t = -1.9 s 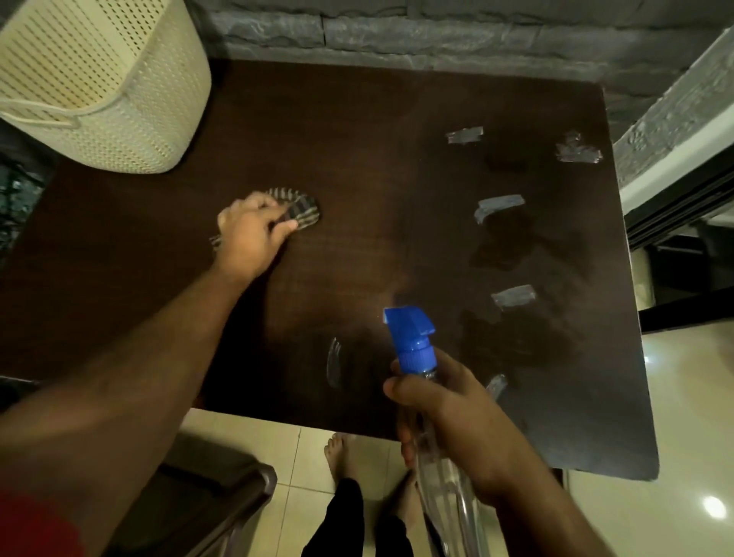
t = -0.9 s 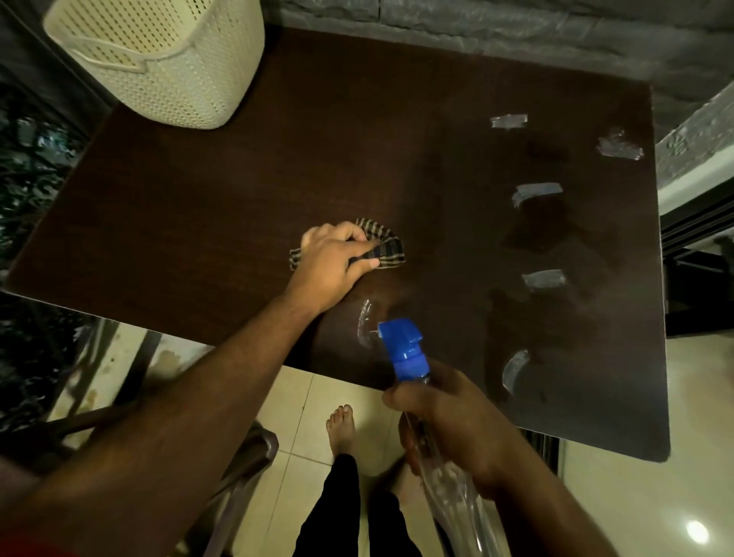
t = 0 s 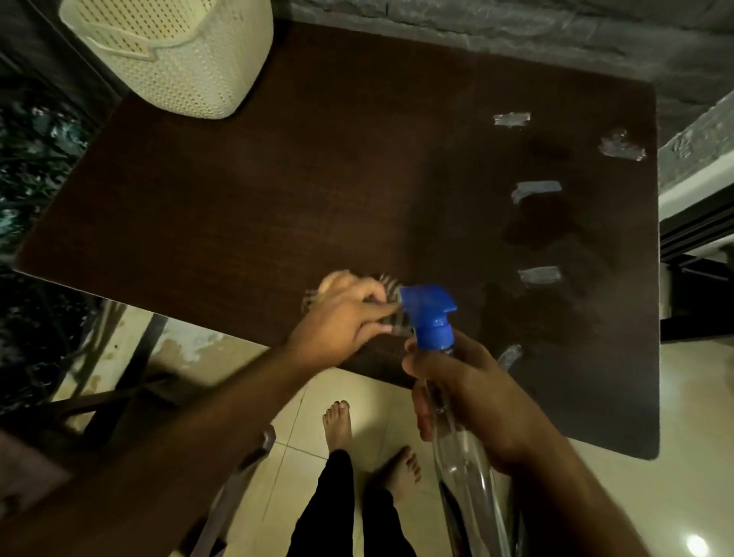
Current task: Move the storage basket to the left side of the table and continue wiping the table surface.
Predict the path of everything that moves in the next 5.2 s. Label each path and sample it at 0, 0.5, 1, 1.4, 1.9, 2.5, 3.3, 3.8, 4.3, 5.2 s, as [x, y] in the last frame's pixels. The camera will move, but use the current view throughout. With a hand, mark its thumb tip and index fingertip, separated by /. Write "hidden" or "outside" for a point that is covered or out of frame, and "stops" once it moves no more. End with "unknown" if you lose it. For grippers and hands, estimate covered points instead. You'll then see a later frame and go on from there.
dark checkered cloth: [381, 302] [387, 322] [382, 353] [396, 313] [390, 303] [415, 168] [458, 47] [461, 45] [503, 67] [518, 57]
clear spray bottle with blue nozzle: [458, 442] [450, 421] [478, 415] [489, 398] [486, 386] [484, 313] [489, 142] [527, 136] [550, 143] [583, 152]
left hand: [383, 327]/[388, 312] [378, 357]/[385, 343] [373, 379]/[383, 361] [389, 330]/[393, 314] [387, 315]/[392, 300] [417, 175]/[410, 162] [461, 46]/[450, 42] [459, 45]/[448, 45] [502, 77]/[493, 77] [522, 63]/[511, 62]
right hand: [407, 365]/[402, 353] [407, 333]/[406, 322] [441, 320]/[437, 308] [452, 300]/[451, 289] [454, 292]/[453, 290] [460, 219]/[457, 217] [480, 78]/[482, 84] [511, 56]/[509, 75] [537, 70]/[533, 84] [562, 95]/[550, 107]

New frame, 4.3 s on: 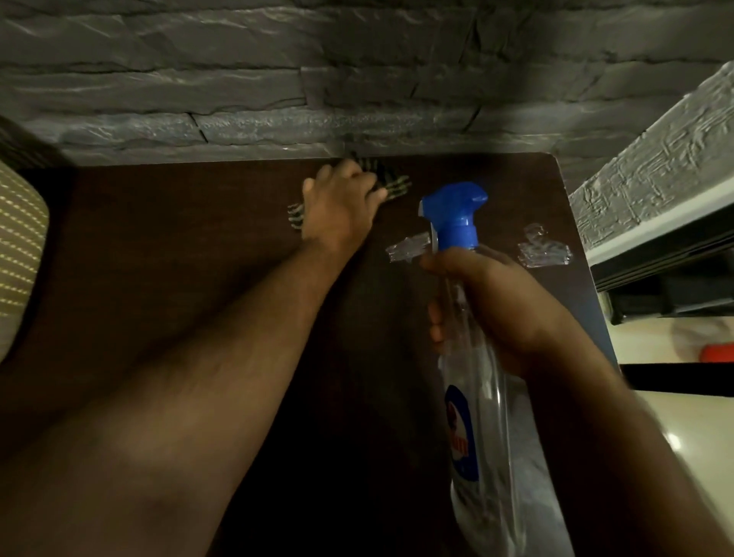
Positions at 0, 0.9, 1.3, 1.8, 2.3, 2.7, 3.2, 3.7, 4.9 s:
dark checkered cloth: [378, 183] [393, 160] [347, 170] [377, 180] [358, 188] [357, 245] [332, 230] [347, 201] [337, 328]
clear spray bottle with blue nozzle: [471, 368] [522, 391] [518, 412] [499, 422] [518, 420] [540, 445] [515, 497] outside outside
left hand: [380, 198]/[371, 192] [400, 169]/[387, 164] [347, 176]/[332, 167] [377, 185]/[362, 171] [355, 196]/[344, 187] [358, 257]/[347, 248] [334, 233]/[323, 220] [344, 213]/[333, 200] [337, 344]/[320, 330]
right hand: [423, 263]/[422, 256] [468, 311]/[454, 293] [460, 322]/[454, 307] [454, 326]/[455, 314] [472, 319]/[471, 308] [487, 335]/[487, 325] [465, 384]/[459, 364] [448, 531]/[448, 502] outside

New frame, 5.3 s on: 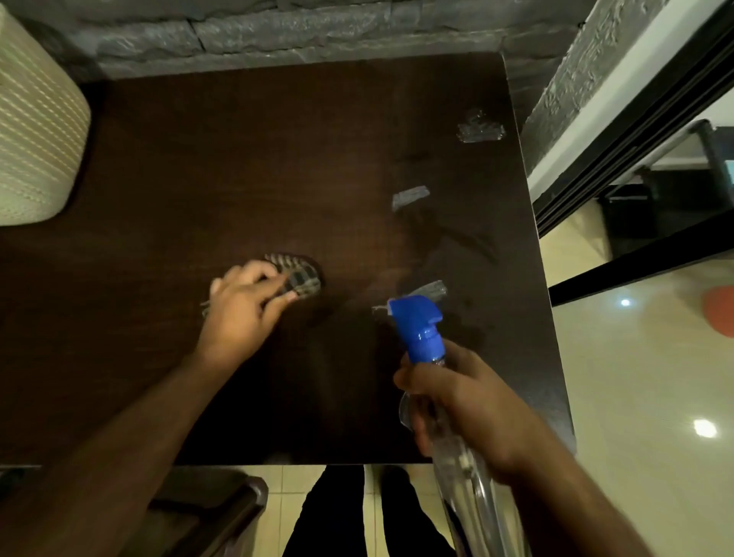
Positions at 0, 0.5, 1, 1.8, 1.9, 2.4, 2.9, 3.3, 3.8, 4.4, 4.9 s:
dark checkered cloth: [291, 277] [374, 287] [394, 287] [370, 304] [375, 327] [279, 327] [334, 433] [418, 346] [342, 282] [323, 258] [319, 209]
clear spray bottle with blue nozzle: [455, 450] [396, 533] outside outside outside outside outside outside outside outside [436, 445]
left hand: [294, 294]/[291, 283] [358, 322]/[359, 304] [385, 304]/[383, 286] [367, 317]/[361, 297] [371, 341]/[366, 319] [280, 343]/[271, 328] [324, 448]/[324, 416] [410, 380]/[405, 355] [346, 298]/[336, 282] [322, 270]/[311, 257] [318, 217]/[306, 206]
right hand: [395, 382]/[399, 368] [356, 462]/[363, 431] [345, 510]/[356, 477] outside outside/[377, 553] outside/[419, 535] outside/[432, 554] outside/[442, 546] [449, 552]/[448, 515] [414, 459]/[413, 434] [381, 348]/[384, 331]

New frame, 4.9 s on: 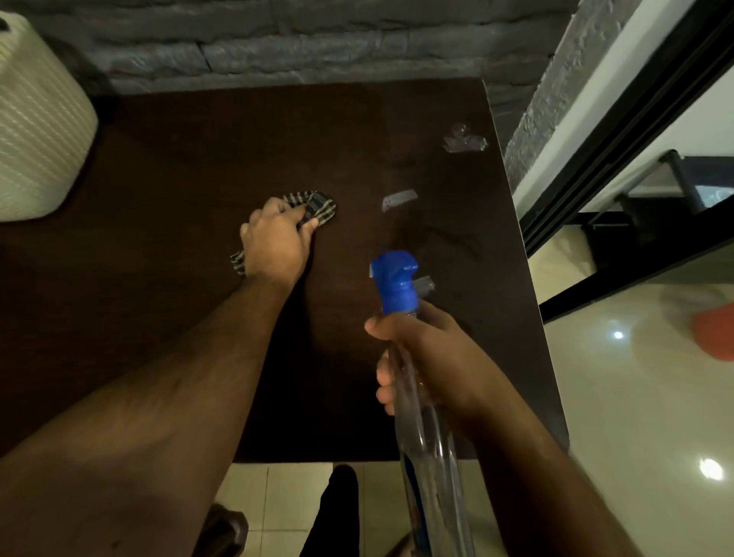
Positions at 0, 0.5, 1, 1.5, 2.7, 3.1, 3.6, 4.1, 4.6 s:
dark checkered cloth: [311, 209] [323, 109] [338, 85] [350, 80] [421, 98] [363, 95] [463, 82] [465, 98] [460, 87]
clear spray bottle with blue nozzle: [422, 419] [387, 221] [426, 123] [485, 137] [554, 159] [543, 140] [548, 135] [562, 137] [582, 136]
left hand: [310, 215]/[298, 207] [323, 114]/[316, 112] [337, 90]/[326, 91] [342, 67]/[329, 79] [417, 102]/[408, 100] [363, 95]/[350, 98] [459, 89]/[450, 91] [464, 101]/[457, 100] [458, 84]/[449, 86]
right hand: [367, 320]/[370, 307] [350, 159]/[358, 163] [398, 53]/[404, 64] [448, 70]/[451, 79] [512, 108]/[505, 111] [510, 63]/[507, 72] [513, 65]/[513, 71] [528, 72]/[522, 80] [543, 82]/[546, 81]

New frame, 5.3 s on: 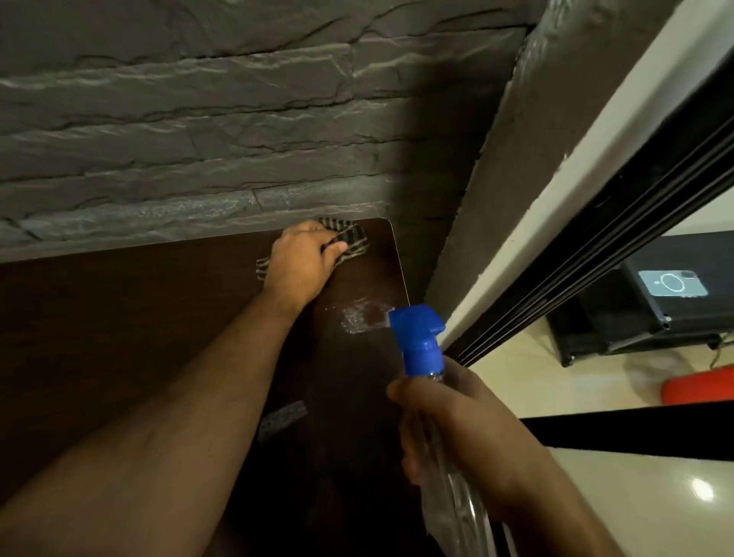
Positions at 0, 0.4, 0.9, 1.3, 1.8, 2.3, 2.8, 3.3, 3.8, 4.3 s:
dark checkered cloth: [342, 239] [325, 270] [335, 256] [315, 271] [320, 252] [257, 282] [250, 309] [266, 419] [251, 337] [394, 337]
clear spray bottle with blue nozzle: [444, 471] [460, 494] [455, 516] [451, 518] [428, 526] outside outside outside outside outside
left hand: [343, 236]/[336, 232] [319, 274]/[315, 266] [346, 259]/[340, 251] [323, 271]/[321, 263] [314, 256]/[309, 250] [258, 288]/[256, 279] [241, 313]/[240, 302] [258, 413]/[264, 398] [244, 345]/[243, 335] [398, 359]/[398, 342]
right hand: [387, 391]/[400, 355] [405, 403]/[409, 379] [395, 425]/[403, 379] [391, 429]/[396, 395] [368, 426]/[376, 396] [304, 483]/[324, 450] outside outside/[291, 541] outside/[336, 554] [398, 533]/[402, 510]

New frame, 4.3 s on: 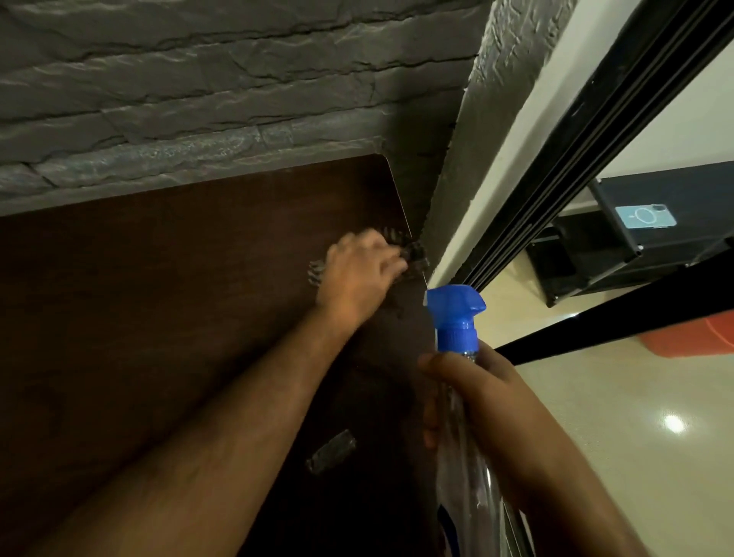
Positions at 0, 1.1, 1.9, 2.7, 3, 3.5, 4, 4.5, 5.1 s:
dark checkered cloth: [399, 251] [386, 342] [375, 334] [360, 340] [351, 357] [373, 390] [363, 372] [436, 508] [398, 457]
clear spray bottle with blue nozzle: [464, 454] [513, 502] outside outside outside outside outside outside outside
left hand: [404, 269]/[402, 258] [380, 356]/[381, 343] [376, 342]/[373, 329] [354, 346]/[359, 328] [351, 375]/[354, 354] [371, 404]/[367, 383] [371, 375]/[362, 356] [442, 527]/[433, 501] [402, 466]/[394, 450]
right hand: [419, 363]/[420, 353] [448, 404]/[446, 381] [481, 512]/[471, 473] outside outside outside outside outside outside

